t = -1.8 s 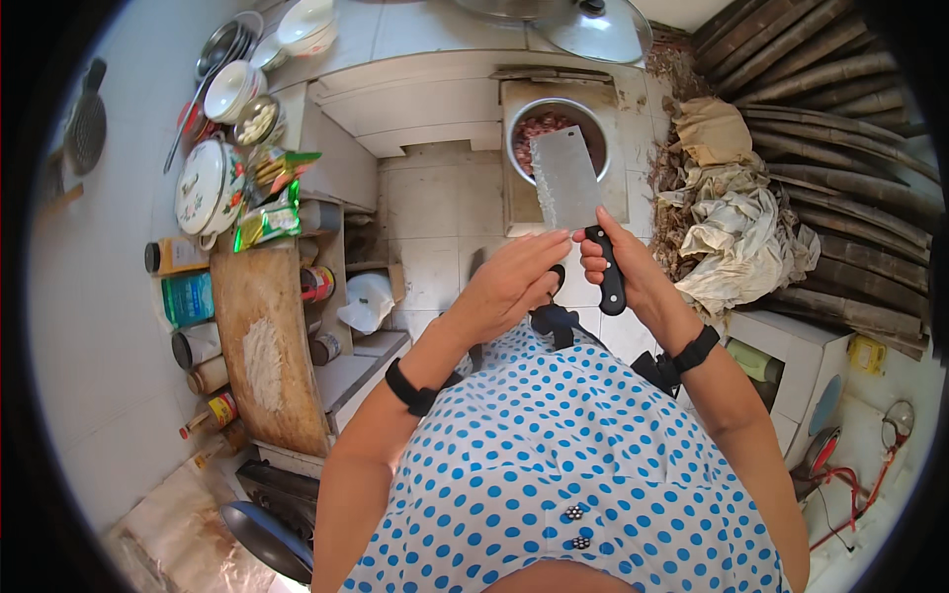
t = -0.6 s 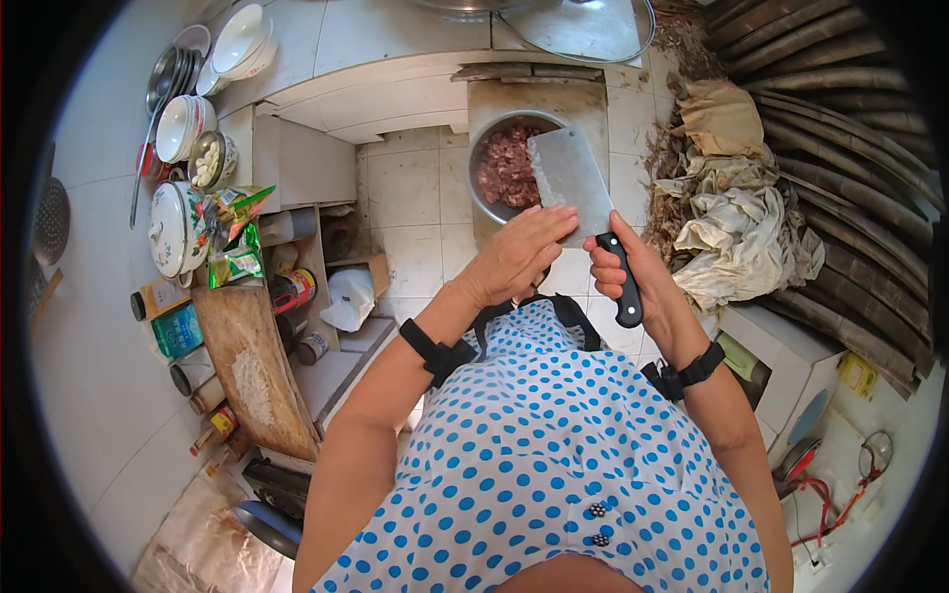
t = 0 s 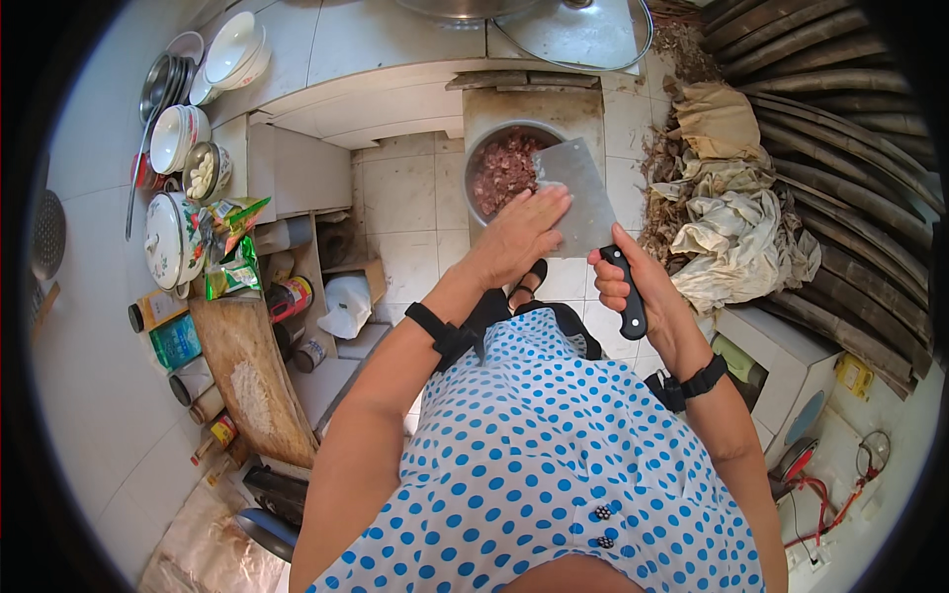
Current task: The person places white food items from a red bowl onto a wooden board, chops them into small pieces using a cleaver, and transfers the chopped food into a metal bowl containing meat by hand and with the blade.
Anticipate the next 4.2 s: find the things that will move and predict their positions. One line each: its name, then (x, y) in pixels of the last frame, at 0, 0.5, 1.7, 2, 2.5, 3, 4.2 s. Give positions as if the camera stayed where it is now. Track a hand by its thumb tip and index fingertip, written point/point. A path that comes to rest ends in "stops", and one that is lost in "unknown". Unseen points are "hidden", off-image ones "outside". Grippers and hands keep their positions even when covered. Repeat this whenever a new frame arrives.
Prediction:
cleaver with black handle: (581, 202) (582, 223) (574, 190) (564, 201) (530, 216) (571, 226) (508, 184)
left hand: (554, 239)/(566, 203) (529, 194)/(531, 169) (521, 188)/(521, 178) (502, 206)/(504, 185) (577, 249)/(593, 216) (552, 216)/(554, 179) (454, 269)/(441, 238)
right hand: (615, 223)/(594, 261) (625, 245)/(606, 282) (604, 252)/(612, 263) (594, 259)/(612, 250) (576, 274)/(589, 249) (598, 275)/(614, 255) (552, 244)/(542, 252)

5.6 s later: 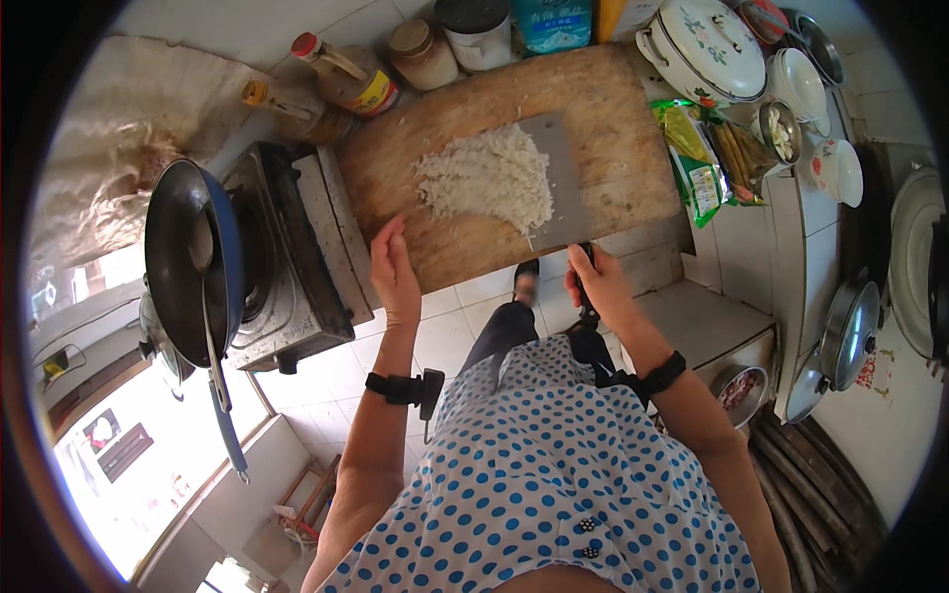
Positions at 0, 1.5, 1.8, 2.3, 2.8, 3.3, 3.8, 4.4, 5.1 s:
cleaver with black handle: (558, 193) (702, 296) (734, 410) (730, 420) (733, 419) (744, 429) (733, 440) (737, 442) (693, 262)
chopped white vegetable pieces: (486, 178) (712, 281) (757, 403) (751, 410) (456, 192) stops
left hand: (397, 238)/(398, 221) (515, 266)/(520, 248) (660, 328)/(662, 316) (694, 359)/(693, 350) (713, 404)/(724, 392) (718, 458)/(730, 454) (725, 434)/(741, 425) (733, 413)/(747, 402) (624, 325)/(635, 306)
right hand: (571, 249)/(571, 270) (697, 355)/(677, 374) (714, 441)/(698, 448) (716, 439)/(704, 446) (715, 445)/(706, 446) (728, 460)/(719, 459) (723, 467)/(713, 468) (720, 474)/(710, 472) (693, 339)/(700, 339)

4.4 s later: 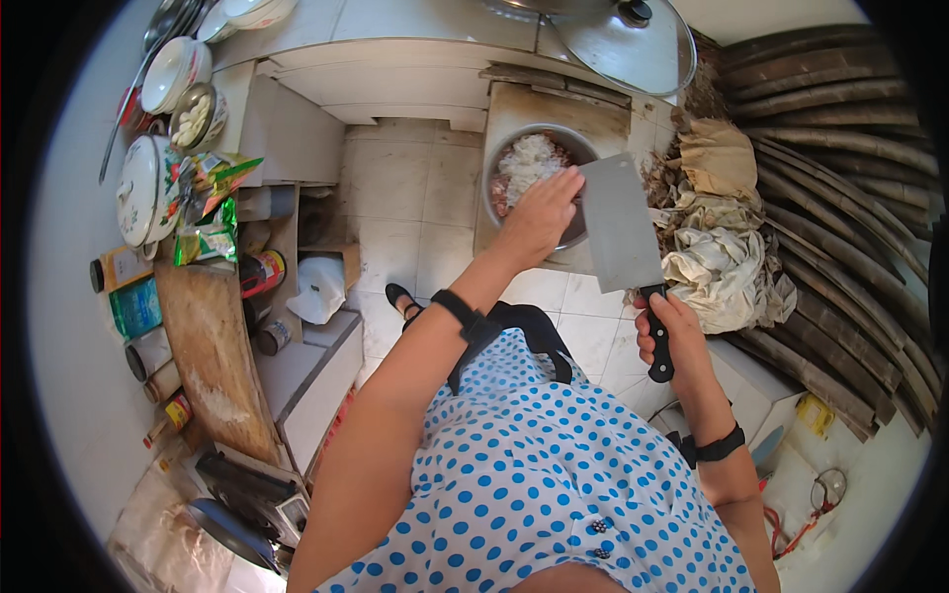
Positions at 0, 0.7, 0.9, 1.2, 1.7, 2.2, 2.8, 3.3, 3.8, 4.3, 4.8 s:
cleaver with black handle: (623, 231) (226, 316) (207, 313) (211, 367) (204, 376) (213, 384) (203, 398) (200, 392) (222, 334) (227, 375) (233, 382)
chopped white vegetable pieces: (528, 163) (528, 163) (528, 163) (528, 163) (528, 163) (528, 163) (528, 163) (528, 163) (528, 163) (306, 330) (297, 336)
left hand: (572, 212)/(575, 176) (282, 383)/(271, 365) (237, 433)/(234, 421) (237, 453)/(236, 442) (242, 454)/(242, 444) (243, 454)/(241, 446) (244, 456)/(241, 447) (238, 459)/(236, 449) (221, 428)/(215, 424) (216, 405)/(204, 397) (215, 405)/(204, 396)
right hand: (650, 299)/(638, 309) (280, 345)/(288, 332) (254, 340)/(255, 327) (241, 378)/(240, 366) (211, 359)/(204, 346) (203, 356)/(195, 347) (186, 370)/(180, 363) (194, 372)/(187, 366) (243, 347)/(259, 351) (245, 387)/(263, 390) (256, 399)/(273, 404)

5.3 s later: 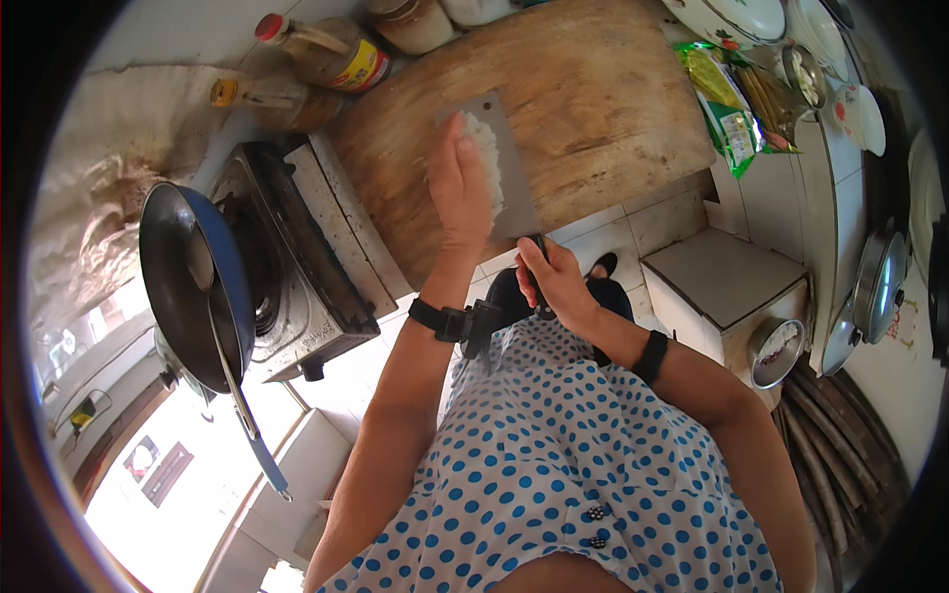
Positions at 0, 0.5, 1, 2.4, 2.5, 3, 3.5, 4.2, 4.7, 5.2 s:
cleaver with black handle: (501, 178) (691, 244) (774, 372) (778, 368) (778, 367) (766, 377) (757, 383) (757, 385) (761, 388) (781, 317)
chopped white vegetable pieces: (483, 163) (704, 228) (789, 370) (777, 324) stops
left hand: (465, 143)/(461, 120) (720, 220)/(716, 181) (797, 367)/(805, 353) (762, 379)/(790, 357) (761, 380)/(790, 357) (765, 375)/(794, 353) (768, 361)/(791, 343) (773, 365)/(793, 352) (771, 353)/(778, 354) (749, 318)/(758, 299)
right hand: (520, 240)/(518, 265) (682, 300)/(663, 319) (751, 395)/(737, 396) (758, 394)/(746, 394) (758, 394)/(746, 394) (750, 404)/(737, 406) (740, 415)/(728, 419) (743, 416)/(730, 421) (743, 421)/(731, 423) (762, 369)/(748, 371)

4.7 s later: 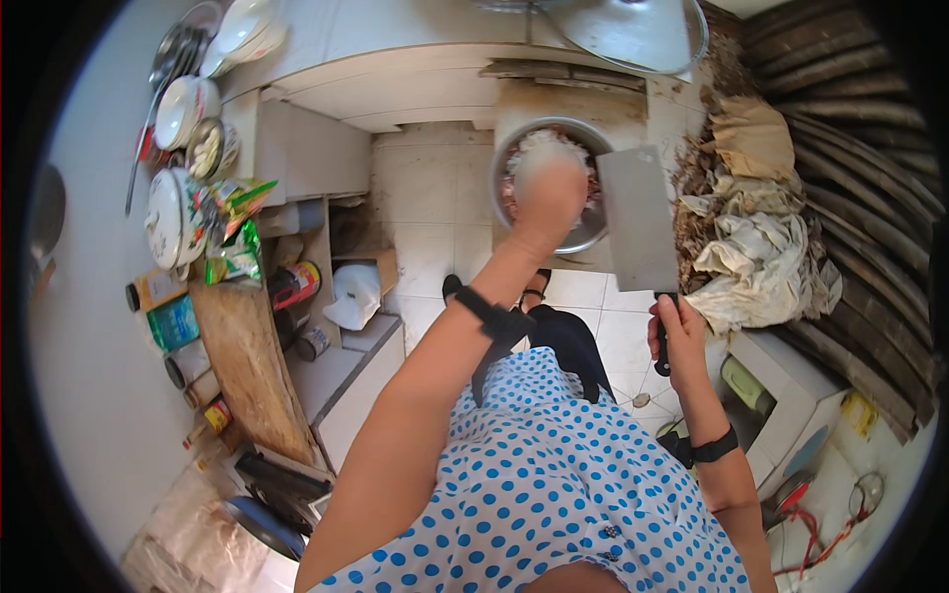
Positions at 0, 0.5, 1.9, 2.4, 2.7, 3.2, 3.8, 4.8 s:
cleaver with black handle: (639, 227) (399, 243) (242, 408) (243, 423) (252, 415) (265, 374) (290, 422) (293, 424)
left hand: (578, 190)/(582, 179) (365, 316)/(352, 290) (299, 472)/(295, 466) (311, 479)/(310, 472) (300, 473)/(299, 467) (286, 437)/(272, 446) (283, 428)/(267, 434) (291, 441)/(276, 447)
right hand: (663, 295)/(652, 314) (462, 308)/(470, 321) (231, 383)/(223, 375) (228, 395)/(221, 390) (240, 397)/(233, 387) (278, 381)/(293, 382) (303, 427)/(317, 430) (302, 424)/(316, 423)

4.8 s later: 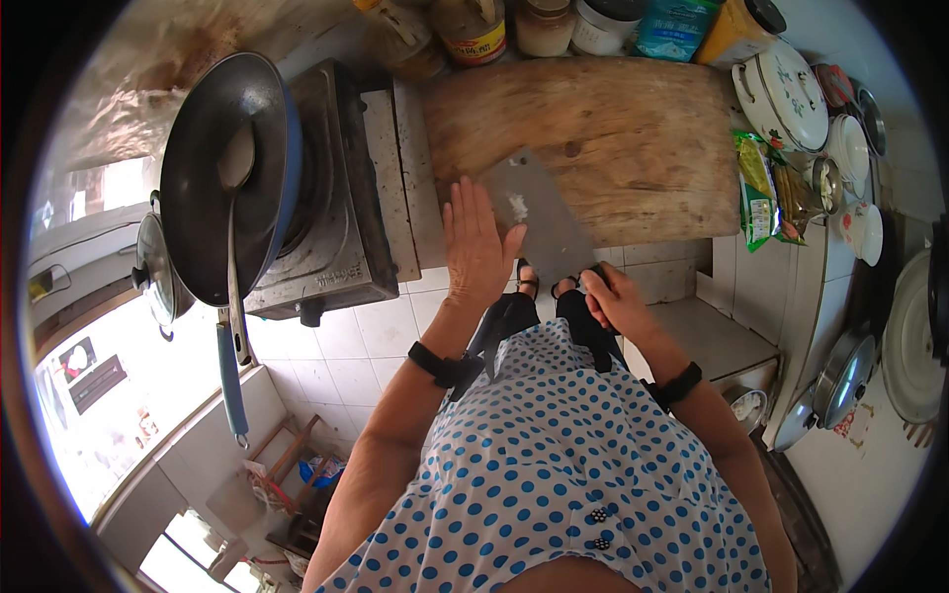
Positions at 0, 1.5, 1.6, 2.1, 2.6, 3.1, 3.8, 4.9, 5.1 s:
cleaver with black handle: (541, 225) (721, 458) (722, 458) (719, 458) (731, 462) (722, 453) (712, 469) (730, 280) (690, 192)
left hand: (516, 227)/(475, 184) (716, 461)/(722, 455) (715, 460)/(720, 454) (727, 437)/(731, 427) (716, 451)/(726, 447) (740, 442)/(754, 434) (744, 412)/(747, 407) (652, 312)/(649, 319) (547, 310)/(551, 301)
right hand: (586, 273)/(588, 290) (702, 481)/(690, 481) (702, 481)/(690, 481) (700, 484)/(689, 485) (711, 486)/(700, 485) (696, 482)/(704, 482) (682, 501)/(691, 501) (713, 352)/(730, 339) (683, 270)/(701, 252)

